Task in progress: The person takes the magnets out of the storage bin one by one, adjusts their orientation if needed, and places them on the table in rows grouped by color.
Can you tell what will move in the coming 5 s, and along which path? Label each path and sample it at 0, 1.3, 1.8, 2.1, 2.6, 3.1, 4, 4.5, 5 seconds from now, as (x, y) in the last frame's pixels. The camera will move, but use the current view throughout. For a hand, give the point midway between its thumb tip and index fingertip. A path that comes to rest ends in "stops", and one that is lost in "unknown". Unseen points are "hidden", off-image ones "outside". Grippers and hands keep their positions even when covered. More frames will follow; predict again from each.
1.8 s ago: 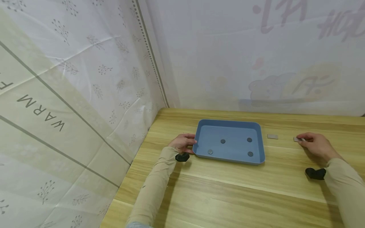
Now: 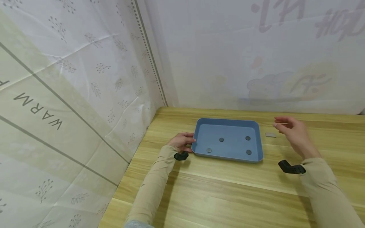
right hand: (271, 121) (208, 145) (206, 150) (206, 151) stops

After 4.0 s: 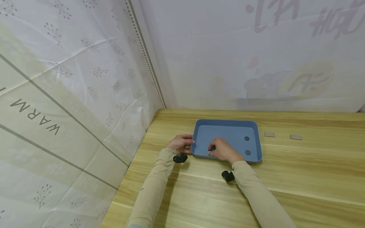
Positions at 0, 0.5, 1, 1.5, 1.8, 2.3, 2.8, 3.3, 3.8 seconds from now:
round dark magnet: (209, 151) (210, 151) (210, 152) (210, 151) (210, 150) (210, 148) (211, 145) (214, 140) (219, 138)
right hand: (205, 155) (206, 154) (205, 154) (206, 154) (206, 153) (206, 151) (205, 146) (209, 141) (214, 139)

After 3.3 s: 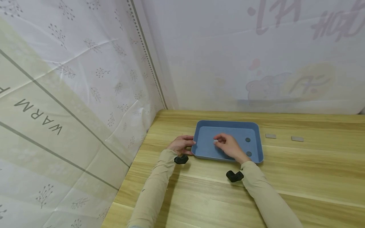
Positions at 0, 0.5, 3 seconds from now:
round dark magnet: (216, 141) (220, 139) (266, 133)
right hand: (210, 142) (215, 140) (260, 133)

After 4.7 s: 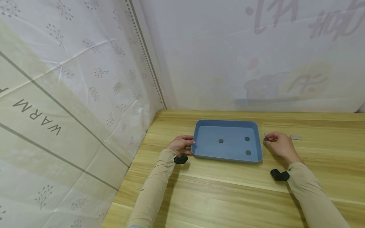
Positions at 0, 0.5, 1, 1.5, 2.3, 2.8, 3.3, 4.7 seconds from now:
right hand: (262, 140) (262, 141) (261, 141) (261, 141) (261, 141) (261, 142) (261, 136) (219, 139)

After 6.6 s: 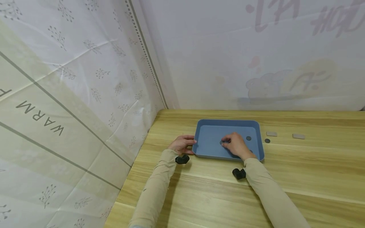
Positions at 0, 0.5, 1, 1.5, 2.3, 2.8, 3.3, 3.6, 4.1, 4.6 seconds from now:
round dark magnet: (222, 142) (222, 143) (223, 143) (224, 143) (225, 141) (231, 138) (236, 137) (241, 136) (250, 135) (260, 135)
right hand: (218, 143) (219, 144) (219, 145) (219, 144) (221, 143) (227, 140) (232, 139) (237, 139) (246, 138) (256, 137)

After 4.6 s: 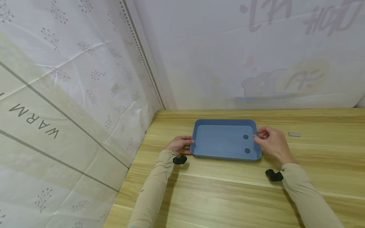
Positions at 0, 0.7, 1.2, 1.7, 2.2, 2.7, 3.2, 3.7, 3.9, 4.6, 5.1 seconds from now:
round dark magnet: (256, 134) (268, 135) (274, 137) stops
right hand: (253, 136) (266, 138) (271, 139) (271, 140) (270, 141) (270, 140) (271, 141) (271, 140) (270, 137) (247, 126) (239, 136)

